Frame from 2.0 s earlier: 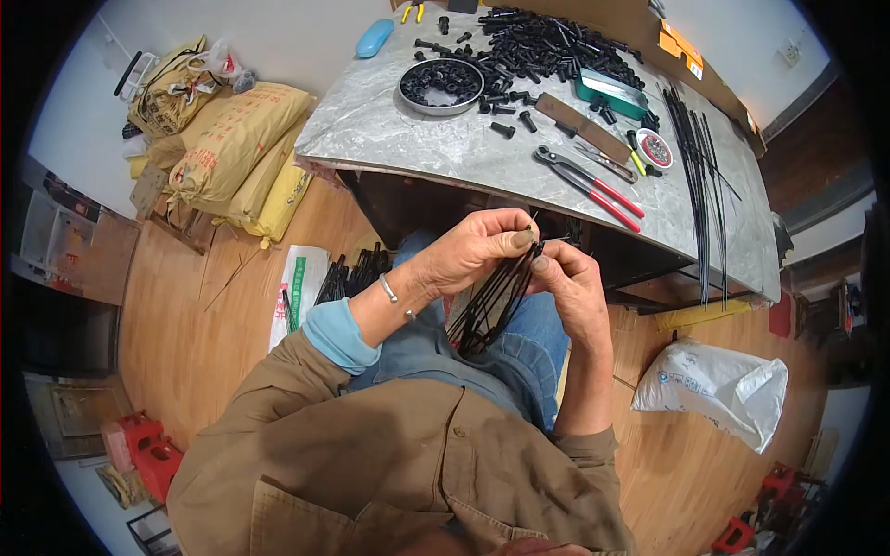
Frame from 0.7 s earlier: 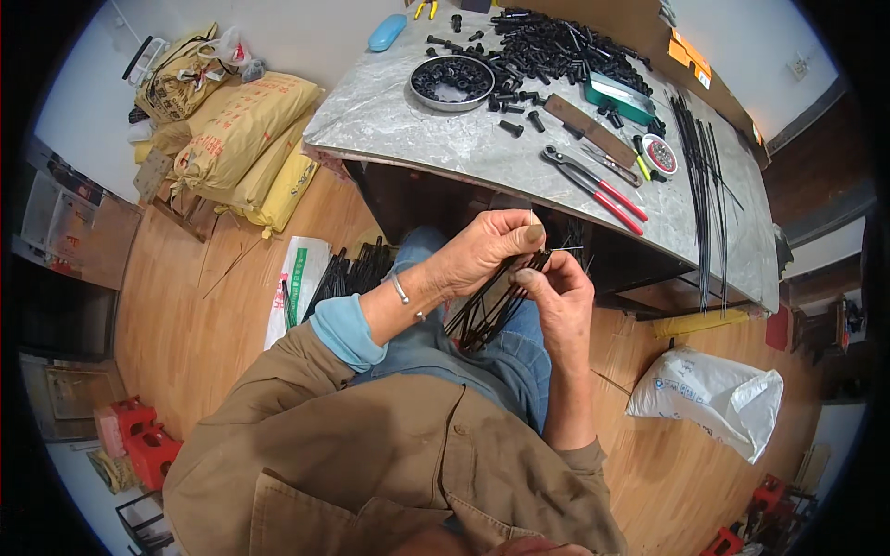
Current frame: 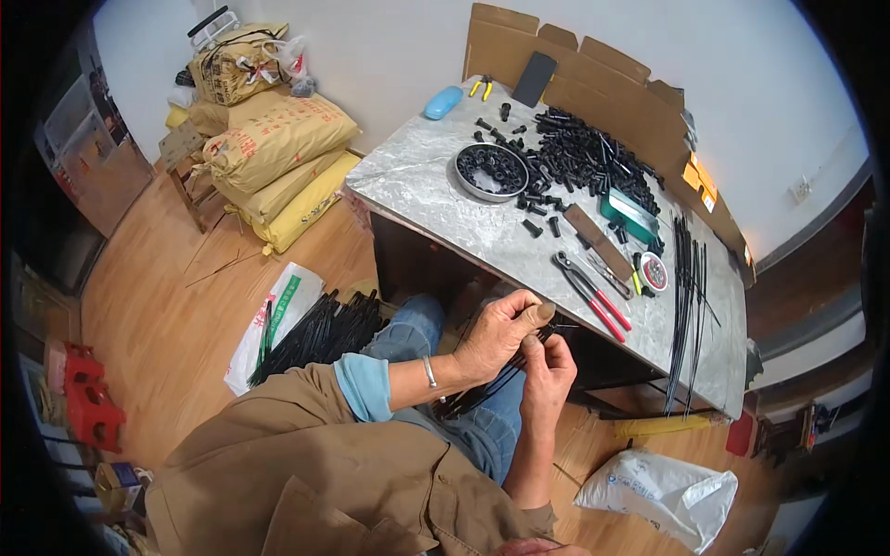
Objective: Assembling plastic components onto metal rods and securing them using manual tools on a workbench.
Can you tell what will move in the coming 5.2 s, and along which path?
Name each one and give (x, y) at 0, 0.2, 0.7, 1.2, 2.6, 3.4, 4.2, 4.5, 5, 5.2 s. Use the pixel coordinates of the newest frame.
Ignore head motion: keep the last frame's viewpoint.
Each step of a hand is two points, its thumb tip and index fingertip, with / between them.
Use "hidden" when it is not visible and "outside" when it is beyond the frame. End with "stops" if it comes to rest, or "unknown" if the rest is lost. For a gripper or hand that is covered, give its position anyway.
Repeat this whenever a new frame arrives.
bundle of black metal rods: (494, 381) (495, 374) (484, 342) (488, 330) (495, 338) stops
left hand: (550, 307)/(542, 326) (551, 305)/(542, 320) (502, 169)/(498, 160) (492, 168)/(488, 159) (539, 262)/(546, 273) (545, 264)/(545, 270) (549, 264)/(549, 274) (553, 262)/(541, 271) (555, 266)/(542, 276) (559, 267)/(549, 278)
right hand: (528, 338)/(527, 343) (519, 335)/(517, 332) (513, 316)/(514, 316) (515, 306)/(516, 308) (521, 310)/(514, 311) unknown

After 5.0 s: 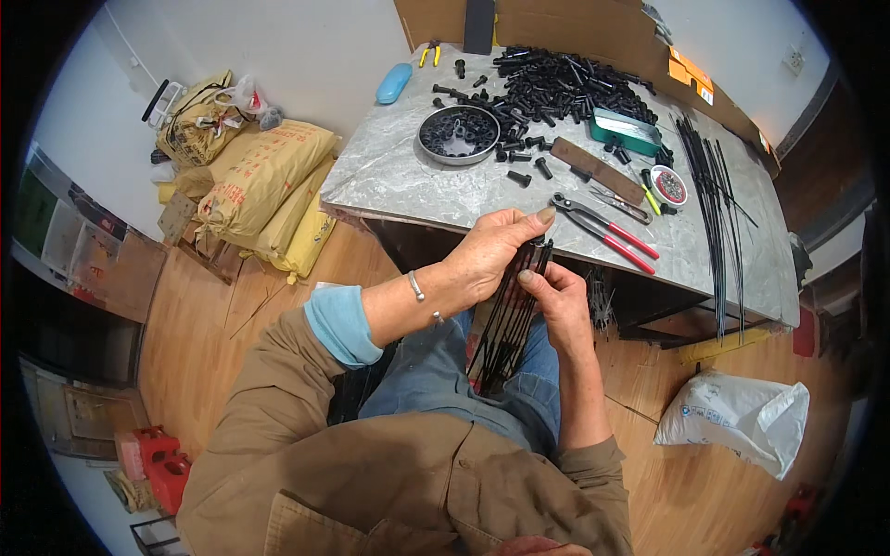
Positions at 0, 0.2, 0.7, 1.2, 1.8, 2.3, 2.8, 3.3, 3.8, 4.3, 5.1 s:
bundle of black metal rods: (506, 314) (507, 315) (510, 311) (507, 314) (502, 326) (503, 317) (492, 328) (490, 323) (484, 322) (473, 327) (457, 330)
black plastic ring cap: (535, 239) (535, 240) (539, 232) (539, 246) (532, 278) (538, 241) (515, 246) (505, 242) (498, 236) (503, 242) hidden
left hand: (544, 214)/(535, 228) (548, 215)/(542, 228) (547, 245)/(552, 231) (540, 256)/(548, 242) (531, 274)/(547, 267) (534, 246)/(536, 234) (528, 259)/(522, 244) (521, 265)/(515, 257) (509, 245)/(517, 258) (485, 220)/(514, 256) (479, 216)/(498, 254)
right hand: (523, 273)/(520, 278) (523, 272)/(519, 279) (541, 266)/(531, 276) (526, 277)/(530, 290) (515, 303)/(524, 302) (520, 272)/(528, 288) (501, 279)/(511, 294) (511, 283)/(508, 290) (518, 279)/(520, 292) (517, 234)/(524, 243) (596, 219)/(604, 226)

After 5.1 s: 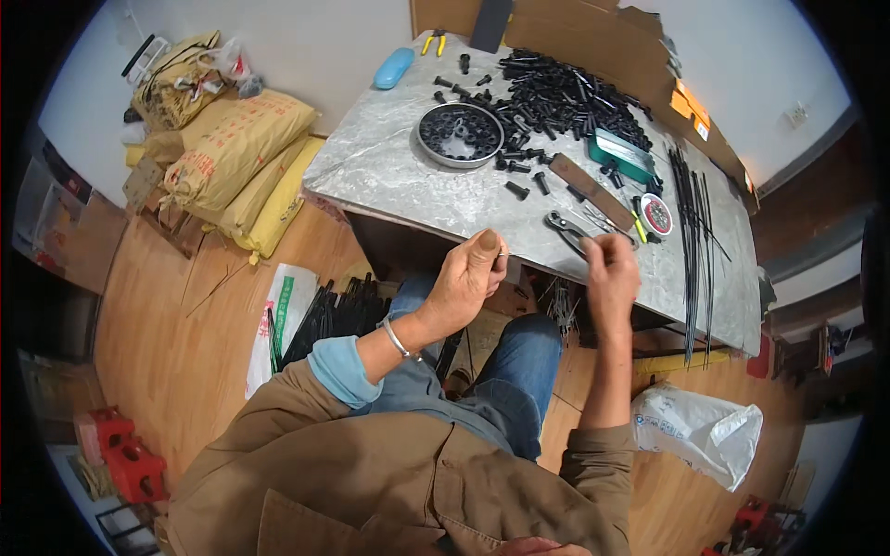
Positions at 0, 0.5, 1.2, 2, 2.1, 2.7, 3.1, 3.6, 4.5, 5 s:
bundle of black metal rods: (452, 346) (441, 349) (445, 357) (437, 364) (437, 364) (434, 364) (433, 364) (436, 364) (442, 331) (438, 278)
red-handled pincers: (584, 245) (610, 240) (566, 292) (540, 323) (541, 320) (522, 342) (515, 358) (513, 361) (577, 200) (586, 147)
left hand: (489, 233)/(498, 271) (495, 226)/(516, 261) (512, 232)/(519, 266) (491, 248)/(504, 289) (487, 246)/(502, 289) (476, 252)/(495, 292) (479, 253)/(499, 299) (487, 253)/(503, 303) (468, 216)/(488, 271) (433, 195)/(459, 238)
right hand: (590, 242)/(596, 250) (606, 253)/(616, 253) (572, 307)/(587, 301) (543, 364)/(544, 346) (548, 349)/(547, 331) (520, 360)/(516, 359) (517, 362)/(497, 367) (511, 356)/(493, 377) (578, 207)/(582, 196) (588, 156)/(598, 156)

